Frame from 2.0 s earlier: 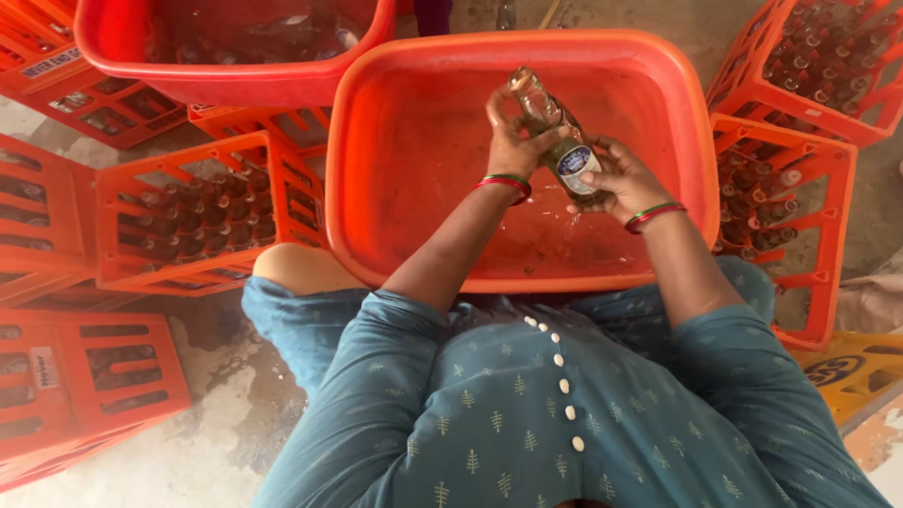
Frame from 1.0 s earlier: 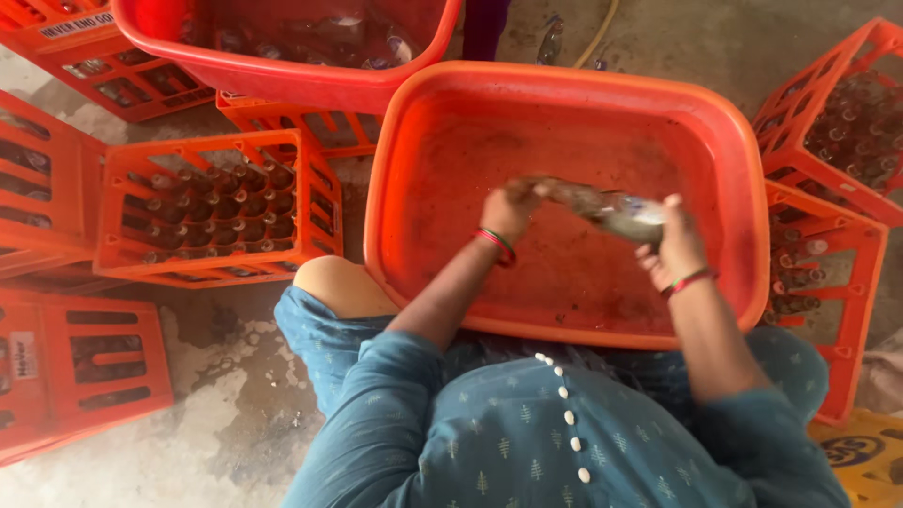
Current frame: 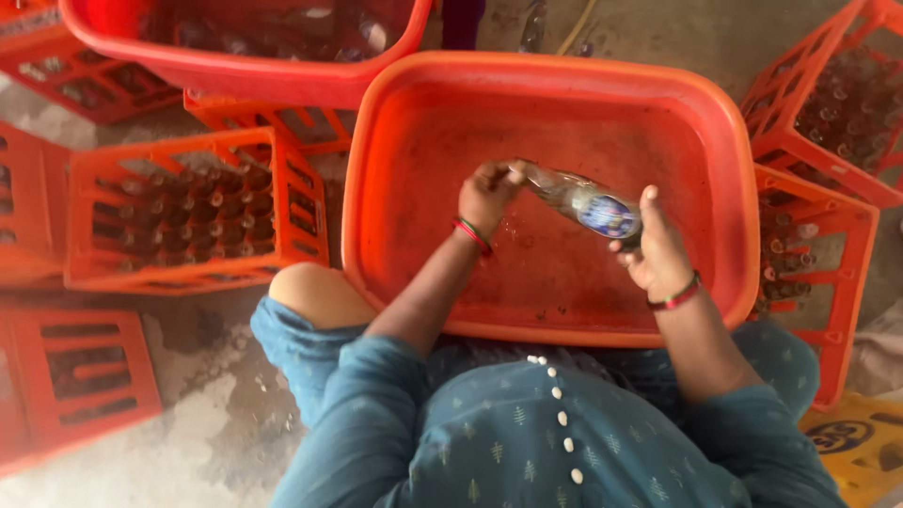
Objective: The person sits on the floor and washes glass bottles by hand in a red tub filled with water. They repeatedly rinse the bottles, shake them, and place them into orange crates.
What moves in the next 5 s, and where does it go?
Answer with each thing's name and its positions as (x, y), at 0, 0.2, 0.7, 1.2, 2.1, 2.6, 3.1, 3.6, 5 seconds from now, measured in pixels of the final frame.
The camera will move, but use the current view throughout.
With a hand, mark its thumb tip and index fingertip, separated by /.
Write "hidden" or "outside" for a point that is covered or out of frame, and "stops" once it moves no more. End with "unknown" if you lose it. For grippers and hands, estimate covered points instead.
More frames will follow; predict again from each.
glass bottle with blue and white label: (581, 202) (591, 202) (594, 195) (593, 204) (603, 175) (608, 188) (594, 189) (579, 193) (574, 185)
left hand: (534, 176)/(535, 169) (536, 183)/(534, 174) (531, 176)/(532, 170) (531, 177)/(535, 167) (535, 166)/(539, 158) (536, 171)/(537, 164) (536, 161)/(523, 159) (513, 161)/(495, 152) (503, 159)/(507, 169)
right hand: (668, 175)/(634, 194) (670, 178)/(634, 192) (664, 182)/(644, 191) (665, 181)/(631, 195) (679, 169)/(649, 188) (666, 179)/(625, 192) (652, 184)/(616, 196) (647, 180)/(604, 190) (638, 171)/(613, 176)

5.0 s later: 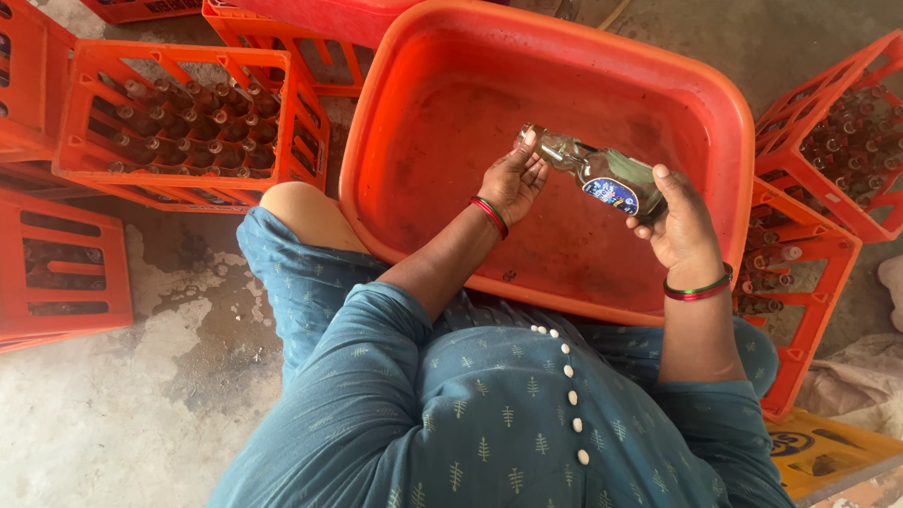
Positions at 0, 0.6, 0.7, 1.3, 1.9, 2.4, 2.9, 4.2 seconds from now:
glass bottle with blue and white label: (597, 172) (596, 174) (596, 174) (596, 187) (597, 187) (598, 191) (604, 187) (625, 188)
left hand: (530, 135)/(531, 147) (528, 139)/(532, 150) (528, 141)/(532, 151) (528, 150)/(531, 162) (530, 150)/(534, 161) (528, 159)/(533, 166) (535, 159)/(536, 167) (552, 177)/(557, 182)
right hand: (665, 166)/(637, 169) (662, 168)/(636, 172) (661, 170)/(633, 173) (658, 183)/(626, 184) (659, 182)/(628, 182) (661, 187)/(631, 186) (675, 181)/(663, 183) (675, 185)/(689, 172)

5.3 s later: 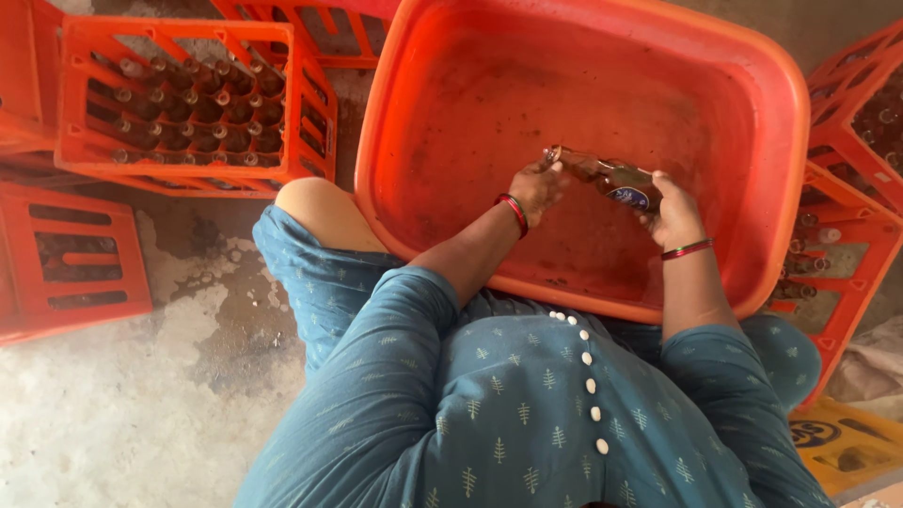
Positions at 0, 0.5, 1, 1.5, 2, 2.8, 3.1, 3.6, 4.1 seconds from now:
glass bottle with blue and white label: (610, 176) (654, 160) (683, 159) (663, 176) (608, 187) (602, 162) (631, 147) (615, 160) (637, 163)
left hand: (561, 167)/(559, 163) (558, 153)/(563, 160) (570, 149)/(591, 148) (568, 144)/(582, 122) (559, 164)/(561, 148) (533, 139)/(542, 130) (537, 116)/(562, 94) (541, 111)/(556, 107) (531, 127)/(566, 130)
right hand: (659, 173)/(646, 172) (717, 154)/(733, 139) (741, 167)/(782, 131) (710, 237)/(755, 202) (779, 318)/(868, 281) (737, 211)/(804, 147) (710, 199)/(736, 142) (701, 174)/(639, 213) (727, 165)/(701, 185)

